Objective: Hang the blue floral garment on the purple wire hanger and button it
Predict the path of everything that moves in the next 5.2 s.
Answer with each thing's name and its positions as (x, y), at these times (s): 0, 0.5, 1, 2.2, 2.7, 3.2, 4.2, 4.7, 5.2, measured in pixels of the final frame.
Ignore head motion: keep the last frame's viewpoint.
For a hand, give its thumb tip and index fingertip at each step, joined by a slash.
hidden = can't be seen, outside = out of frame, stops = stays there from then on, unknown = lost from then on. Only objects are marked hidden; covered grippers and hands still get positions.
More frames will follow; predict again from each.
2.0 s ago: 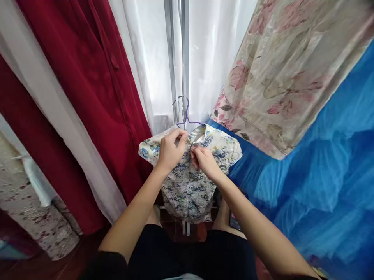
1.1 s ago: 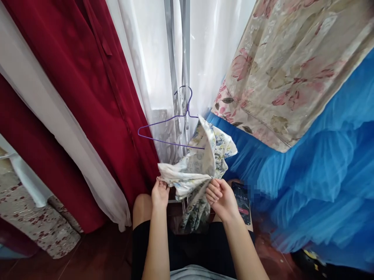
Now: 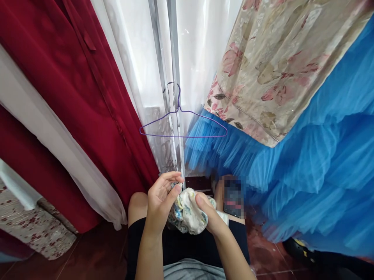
blue floral garment: (190, 211) (190, 206) (207, 236) (187, 165) (184, 169) (177, 171) hidden hidden (174, 172)
purple wire hanger: (182, 123) (182, 123) (182, 123) (182, 123) (179, 118) (177, 115) hidden hidden (168, 122)
left hand: (180, 185)/(180, 173) (170, 191)/(169, 175) (183, 234)/(173, 231) (155, 129)/(152, 123) (142, 130)/(143, 132) (123, 134)/(127, 134) unknown
right hand: (192, 197)/(185, 203) (203, 190)/(193, 186) (218, 237)/(220, 235) (223, 135)/(219, 127) unknown

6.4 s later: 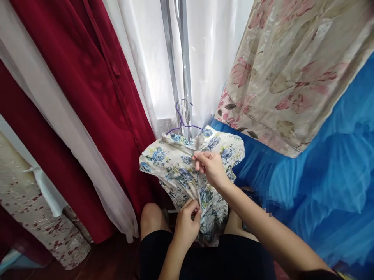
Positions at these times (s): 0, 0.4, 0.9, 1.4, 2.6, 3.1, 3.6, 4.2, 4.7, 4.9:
blue floral garment: (192, 179) (192, 172) (190, 180) (197, 180) (226, 188) (197, 178) (192, 168) (185, 172) (185, 174) (187, 176)
purple wire hanger: (184, 131) (184, 131) (184, 131) (184, 131) (184, 131) (184, 131) (184, 131) (177, 128) (178, 132) (179, 131)
left hand: (200, 209)/(199, 215) (192, 185)/(194, 185) (187, 131)/(188, 134) (161, 184)/(161, 188) (197, 206)/(197, 207) (161, 188)/(158, 195) (149, 149)/(152, 149) (145, 137)/(150, 131) (149, 129)/(149, 134) (158, 137)/(155, 140)
right hand: (193, 152)/(194, 162) (197, 135)/(195, 143) (195, 141)/(198, 149) (200, 172)/(201, 181) (233, 142)/(235, 145) (197, 137)/(199, 142) (200, 137)/(199, 142) (198, 138)/(196, 143) (214, 143)/(214, 144) (224, 133)/(228, 140)

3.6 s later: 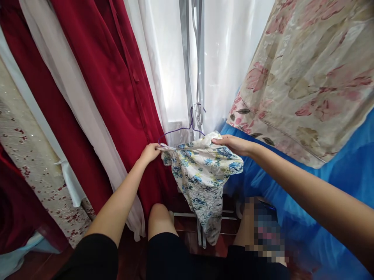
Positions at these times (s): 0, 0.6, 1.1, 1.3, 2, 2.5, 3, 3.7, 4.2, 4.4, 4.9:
blue floral garment: (202, 173) (195, 176) (194, 178) (198, 180) (195, 205) (125, 237) (199, 197) (197, 176) (200, 188) stops
purple wire hanger: (191, 135) (189, 132) (190, 135) (190, 135) (147, 138) (156, 191) (226, 163) (205, 129) (207, 138) stops
left hand: (160, 151)/(163, 151) (157, 139)/(162, 134) (162, 132)/(162, 136) (170, 140)/(167, 142) (152, 139)/(154, 147) (206, 166)/(204, 161) (160, 179)/(173, 183) (181, 192)/(181, 184) (191, 222)/(190, 216) (201, 232)/(201, 222) (192, 228)/(192, 224)
right hand: (212, 142)/(210, 147) (210, 143)/(207, 147) (226, 149)/(226, 149) (237, 139)/(241, 146) (209, 194)/(201, 190) (203, 208)/(198, 169) (245, 194)/(249, 175) (236, 154)/(242, 133) (247, 183)/(250, 176) (217, 200)/(217, 207) (219, 201)/(222, 218)

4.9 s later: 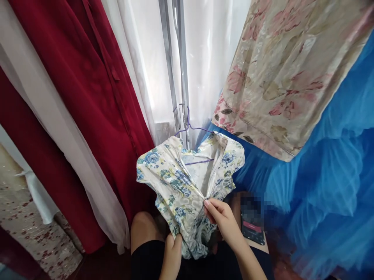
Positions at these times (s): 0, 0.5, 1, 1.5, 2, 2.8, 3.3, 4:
blue floral garment: (188, 188) (192, 179) (194, 176) (190, 181) (196, 177) (207, 183) (221, 199) (188, 199)
left hand: (181, 229)/(182, 225) (203, 209)/(202, 205) (201, 216)/(205, 218) (206, 208)/(208, 202) (193, 137)/(194, 139) (170, 182)/(171, 183) (215, 199)/(217, 185) (149, 182)/(151, 176)
right hand: (205, 199)/(208, 215) (205, 205)/(204, 222) (197, 168)/(196, 177) (200, 142)/(196, 150) (197, 152)/(194, 163) (218, 191)/(219, 198) (204, 216)/(202, 215) (212, 167)/(207, 150)

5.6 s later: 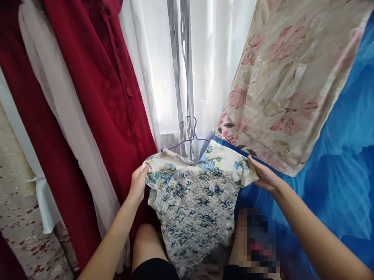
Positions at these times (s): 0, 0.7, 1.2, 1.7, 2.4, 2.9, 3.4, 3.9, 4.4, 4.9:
blue floral garment: (194, 202) hidden hidden hidden (191, 192) (190, 189) (197, 193) (187, 184) (197, 218) (222, 252)
purple wire hanger: (195, 145) hidden hidden (184, 152) stops
right hand: (241, 154)/(232, 165) outside/(226, 258) outside/(248, 266) (215, 218)/(216, 231) (210, 210)/(211, 223) (197, 163)/(193, 169) (193, 158)/(190, 166) (192, 180)/(192, 189) (195, 229)/(198, 223) (226, 222)/(222, 222)

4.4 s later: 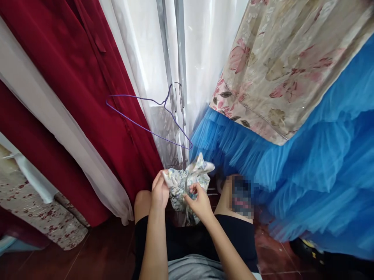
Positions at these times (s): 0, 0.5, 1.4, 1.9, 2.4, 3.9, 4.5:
blue floral garment: (187, 187) (208, 211) (213, 171) (188, 169) (184, 159) (187, 176) (186, 171)
purple wire hanger: (157, 118) (157, 118) (157, 118) (157, 118) (157, 118) (196, 122) (185, 125)
left hand: (167, 173)/(170, 174) (199, 205)/(197, 212) (187, 186)/(184, 192) (155, 166)/(155, 172) (142, 128)/(145, 124) unknown
right hand: (186, 195)/(188, 191) (213, 189)/(209, 189) (220, 132)/(223, 131) (193, 123)/(199, 125) (195, 123)/(196, 125) (234, 135)/(232, 139) (242, 152)/(246, 147)

